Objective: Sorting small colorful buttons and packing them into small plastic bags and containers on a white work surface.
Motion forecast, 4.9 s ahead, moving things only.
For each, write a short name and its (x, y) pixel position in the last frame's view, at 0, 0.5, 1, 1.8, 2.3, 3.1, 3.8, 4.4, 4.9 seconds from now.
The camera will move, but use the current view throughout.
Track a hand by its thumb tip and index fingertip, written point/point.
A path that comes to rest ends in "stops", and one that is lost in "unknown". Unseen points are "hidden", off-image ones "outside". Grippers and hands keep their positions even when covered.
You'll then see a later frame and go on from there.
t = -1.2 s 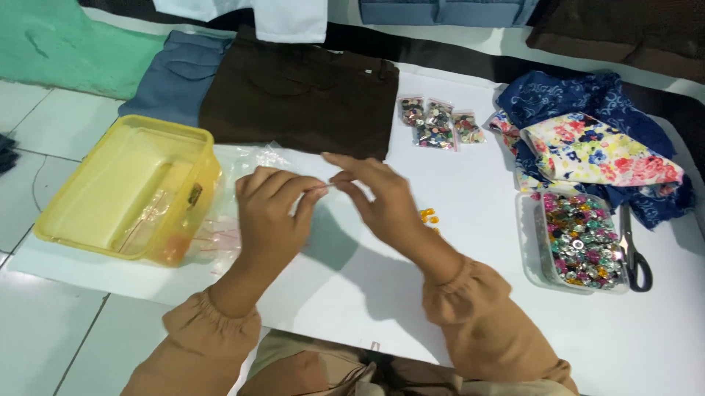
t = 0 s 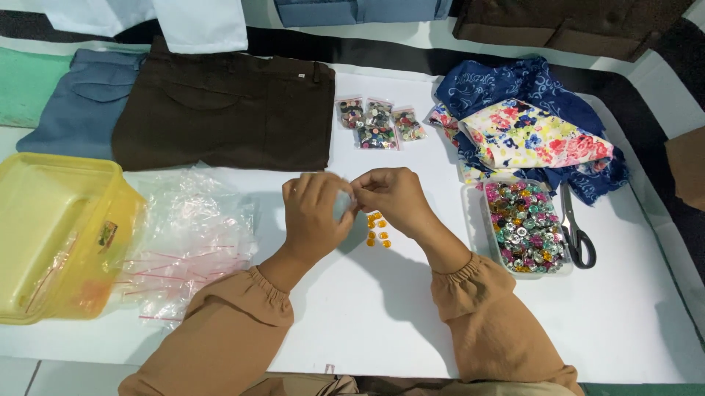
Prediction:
small clear zip bag: (344, 202) (346, 198) (355, 192) (348, 203) (346, 203) (343, 202) stops
orange button: (371, 224) (371, 224) (371, 224) (371, 224) (371, 224) (371, 224) (371, 224) (371, 224) (365, 210)
left hand: (348, 201)/(346, 194) (357, 206)/(355, 177) (364, 210)/(357, 169) (359, 207)/(362, 183) (357, 207)/(357, 182) (354, 204)/(354, 180) (357, 205)/(353, 174) stops
right hand: (354, 192)/(351, 190) (350, 203)/(348, 192) (368, 190)/(362, 181) (373, 201)/(363, 196) (382, 214)/(374, 208) (376, 216)/(366, 207) (376, 194)/(372, 184) (388, 222)/(378, 219) (382, 217)/(369, 211)

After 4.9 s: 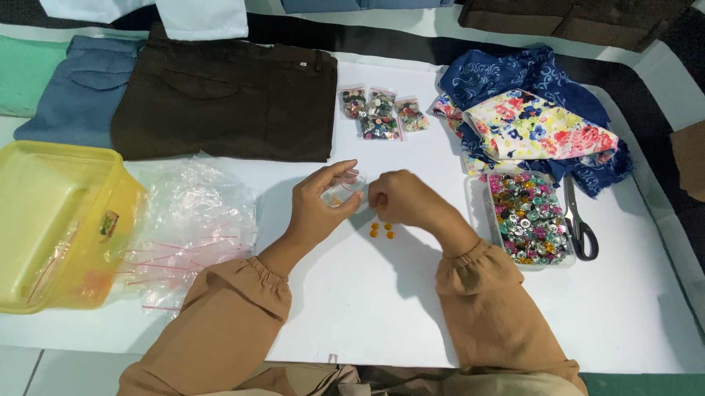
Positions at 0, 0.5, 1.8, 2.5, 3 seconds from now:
orange button: (368, 201) (361, 182) hidden hidden hidden
right hand: (385, 209)/(372, 203) (363, 188)/(357, 174) (389, 222)/(376, 218) (383, 190)/(380, 179) (398, 231)/(388, 240)

